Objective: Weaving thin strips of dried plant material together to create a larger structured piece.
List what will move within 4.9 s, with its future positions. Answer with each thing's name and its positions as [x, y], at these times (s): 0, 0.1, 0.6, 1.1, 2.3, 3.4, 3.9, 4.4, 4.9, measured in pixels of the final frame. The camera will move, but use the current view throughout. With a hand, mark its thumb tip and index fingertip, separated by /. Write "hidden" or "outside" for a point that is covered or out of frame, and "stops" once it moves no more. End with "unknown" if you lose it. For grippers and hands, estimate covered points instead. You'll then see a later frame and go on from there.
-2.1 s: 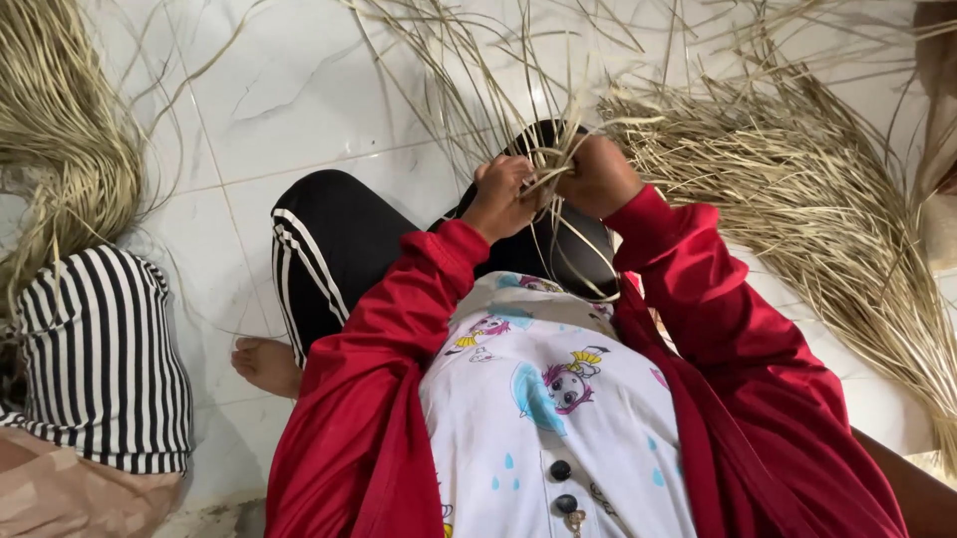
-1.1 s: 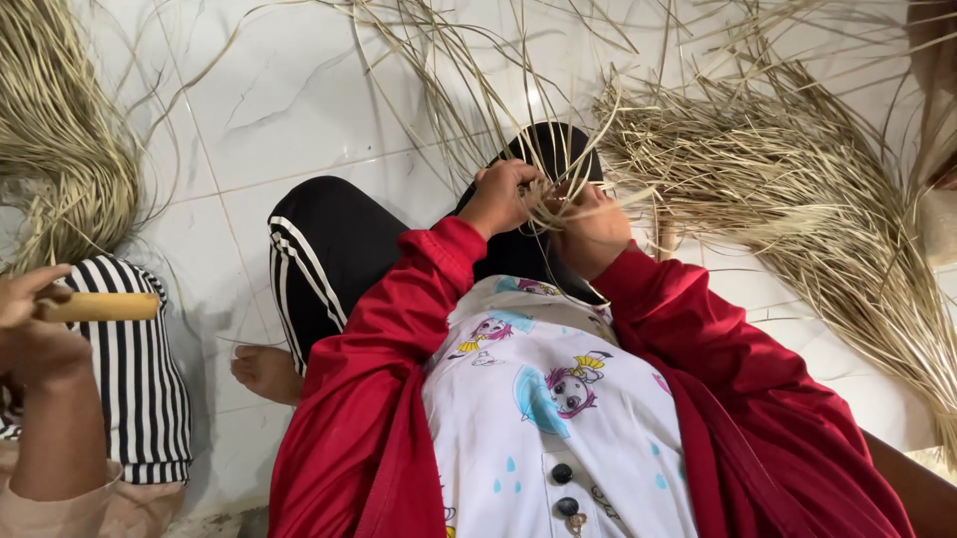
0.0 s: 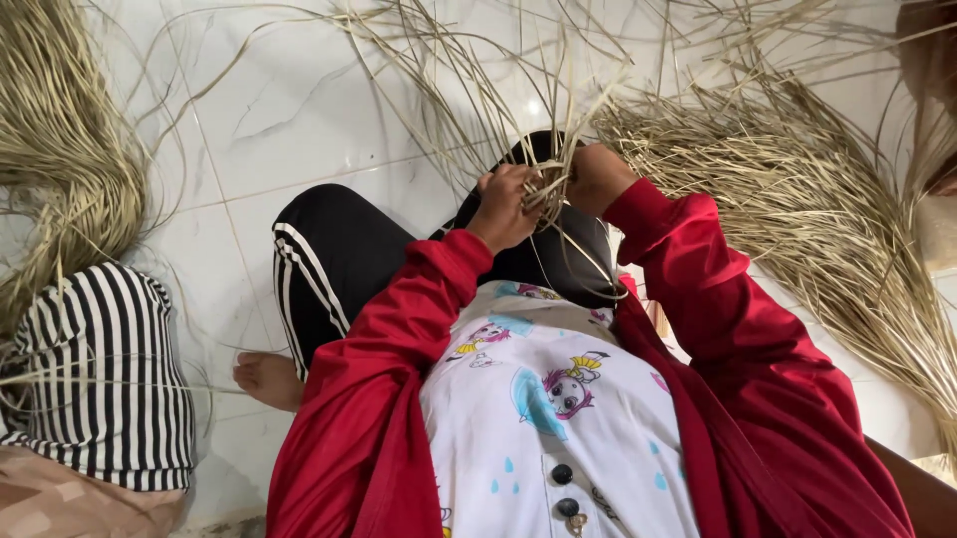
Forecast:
partly woven bundle of dried strips: [547, 187] [549, 185] [543, 211] [552, 195] [550, 204] [539, 188] stops
right hand: [567, 186]/[572, 185] [564, 185]/[571, 184] [556, 229]/[548, 212] [554, 207]/[552, 223] [549, 227]/[572, 229] [563, 182]/[559, 176] [555, 205]/[576, 196] [556, 203]/[574, 196] [546, 203]/[571, 198]

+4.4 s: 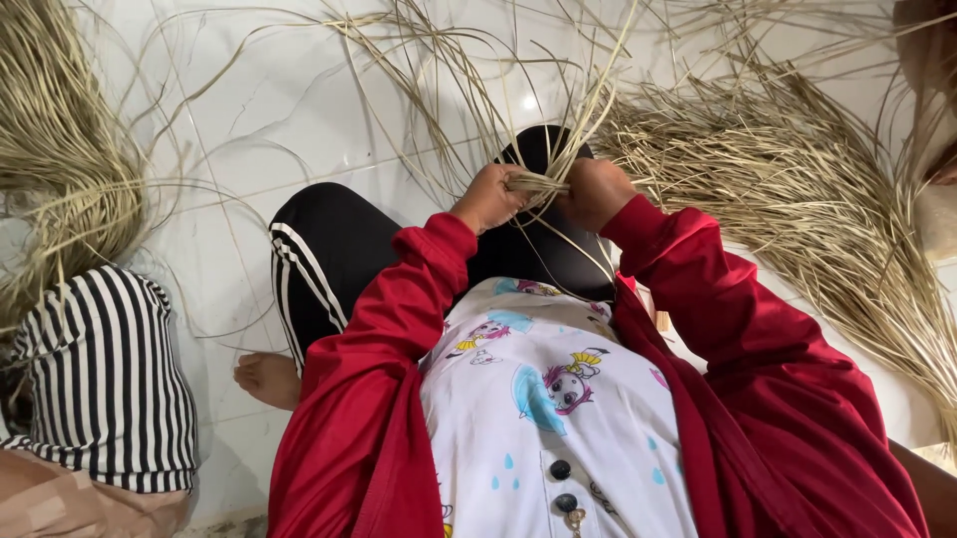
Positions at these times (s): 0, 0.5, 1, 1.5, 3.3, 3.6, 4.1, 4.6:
left hand: [537, 190]/[538, 185] [542, 186]/[537, 174] [525, 174]/[538, 178] [527, 199]/[539, 182] [540, 175]/[532, 178] [547, 179]/[537, 184] [548, 187]/[544, 190] [544, 187]/[552, 172]
right hand: [555, 202]/[573, 195] [545, 202]/[569, 198] [550, 170]/[557, 177] [558, 193]/[574, 181] [906, 284]/[889, 287] [565, 210]/[572, 212] [561, 199]/[560, 198] [562, 191]/[563, 186]

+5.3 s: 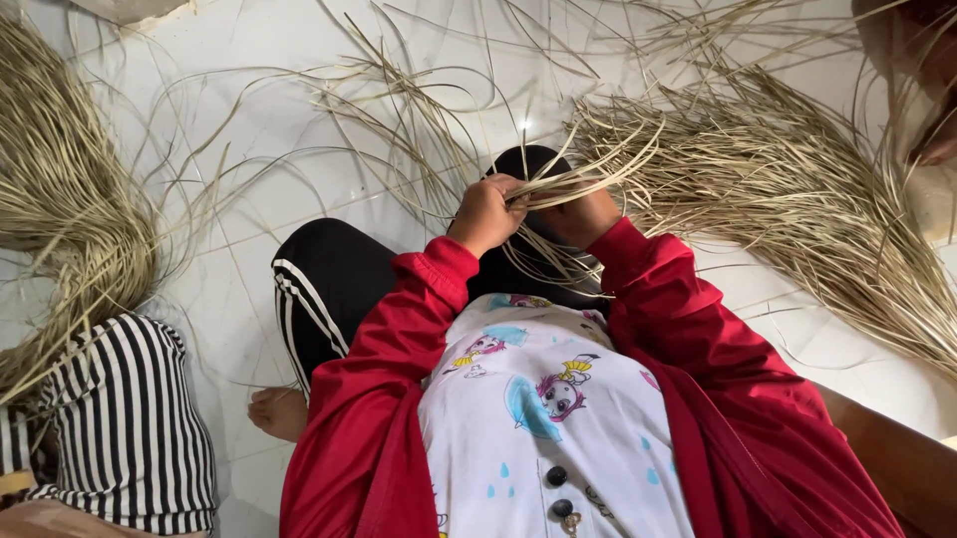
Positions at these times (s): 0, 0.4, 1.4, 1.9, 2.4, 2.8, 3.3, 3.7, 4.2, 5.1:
partly woven bundle of dried strips: [522, 197] [512, 197] [493, 190] [487, 197] [461, 209] [467, 221] [482, 211] [485, 191] [480, 214] [526, 196]
left hand: [529, 203]/[529, 189] [528, 195]/[524, 184] [509, 186]/[497, 165] [502, 162]/[480, 143] [323, 158]/[380, 190] [466, 135]/[474, 130] unknown
right hand: [536, 208]/[534, 203] [538, 226]/[540, 226] [517, 218]/[520, 220] [515, 212]/[518, 242] [519, 226]/[520, 245] [506, 250]/[508, 271] [529, 239]/[521, 258] [523, 223]/[513, 241] [558, 295]/[577, 300] [627, 193]/[625, 187]

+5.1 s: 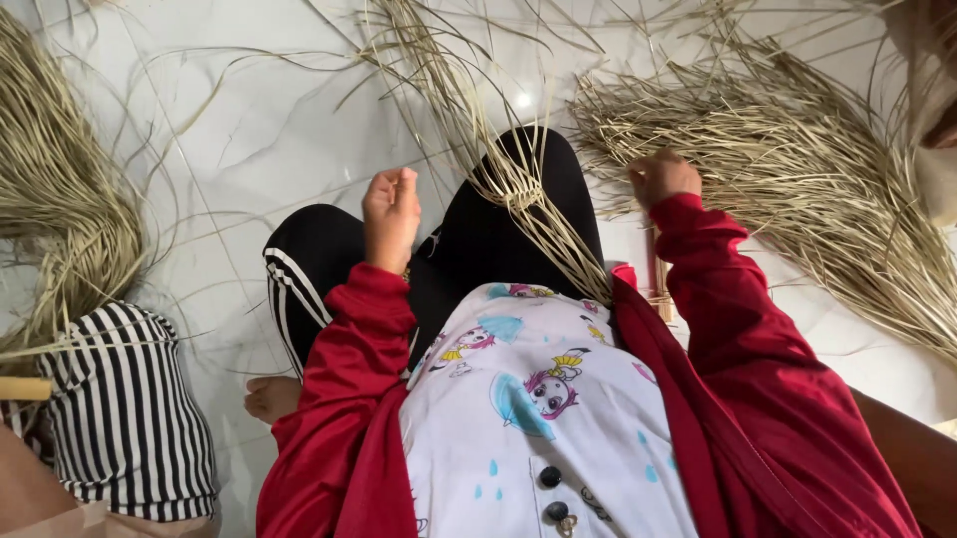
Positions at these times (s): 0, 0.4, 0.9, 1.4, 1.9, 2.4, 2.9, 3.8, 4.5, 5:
single long dried strip: hidden hidden [484, 177] [464, 155] [464, 121] [429, 78] [420, 73] [468, 129] [498, 123] [684, 59]
left hand: [406, 168]/[414, 177] [389, 170]/[400, 179] [475, 176]/[482, 195] [395, 198]/[409, 221] [458, 118]/[445, 127] [186, 98]/[191, 113] [448, 120]/[460, 127] [304, 98]/[301, 98] [291, 85]/[292, 82] [523, 207]/[531, 205]
right hand: [631, 176]/[630, 170] [612, 168]/[606, 168] [490, 186]/[490, 179] [542, 100]/[530, 101] [486, 122]/[481, 122] [648, 67]/[648, 77] [444, 93]/[430, 85] [630, 161]/[625, 168] [709, 166]/[701, 169] [595, 87]/[580, 99]

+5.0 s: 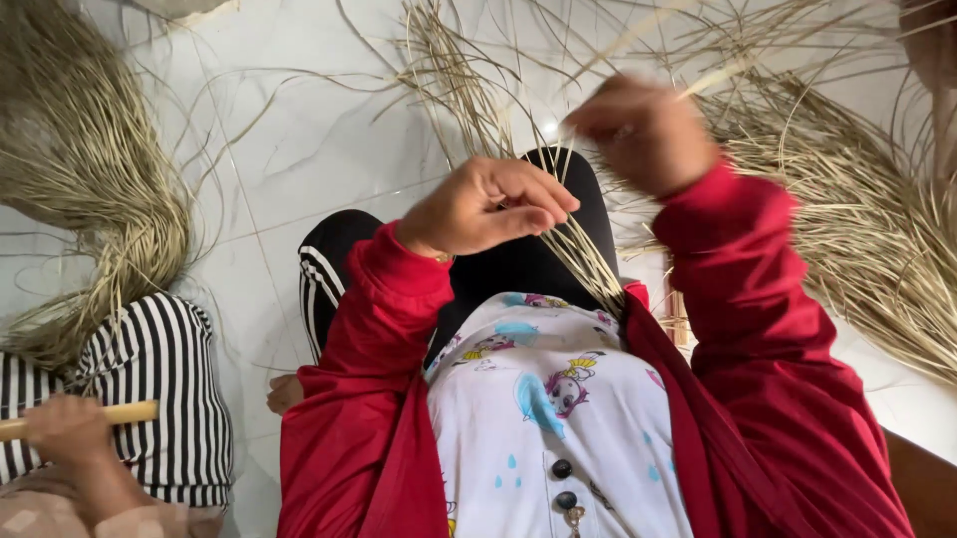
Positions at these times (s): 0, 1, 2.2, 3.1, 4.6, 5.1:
partly woven bundle of dried strips: [553, 223] [531, 187] [518, 190] [529, 196] [535, 209] [536, 211]
single long dried strip: [703, 85] [570, 140] hidden hidden hidden hidden
left hand: [542, 217]/[550, 216] [521, 192]/[522, 190] [519, 191]/[517, 195] [521, 197]/[525, 199] [527, 207]/[527, 209] [528, 210]/[526, 208]
right hand: [616, 108]/[601, 119] [545, 191]/[552, 189] [518, 192]/[521, 182] [529, 226]/[518, 204] [528, 179]/[526, 185] [542, 199]/[547, 196]

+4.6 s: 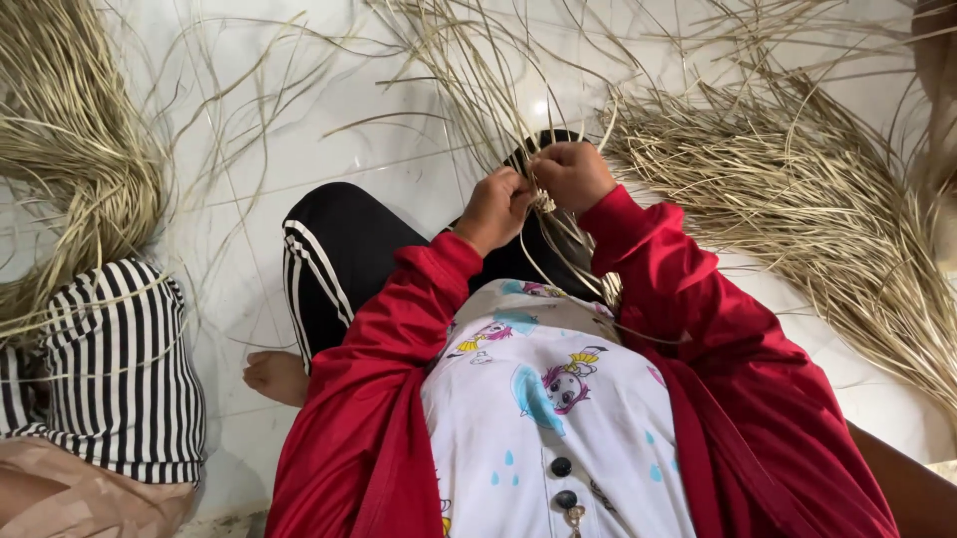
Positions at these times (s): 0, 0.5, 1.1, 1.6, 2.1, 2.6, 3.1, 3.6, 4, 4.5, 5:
partly woven bundle of dried strips: [541, 199] [540, 201] [542, 197] [548, 200] [548, 200] [545, 208] [545, 207] [553, 213] [551, 207] [553, 203] [558, 211]
left hand: [530, 195]/[530, 197] [531, 198]/[529, 196] [533, 196]/[532, 194] [538, 194]/[535, 193] [539, 197]/[535, 196] [538, 201]/[534, 205] [540, 203]/[537, 202] [550, 207]/[542, 207] [541, 207]/[540, 207] [546, 200]/[538, 202] [554, 208]/[538, 213]
right hand: [535, 166]/[532, 173] [545, 187]/[550, 185] [536, 200]/[543, 212] [545, 218]/[544, 214] [546, 224]/[543, 220] [553, 195]/[564, 211] [554, 192]/[557, 189] [562, 194]/[567, 192] [554, 235]/[563, 233] [551, 219]/[547, 219] [563, 187]/[574, 189]

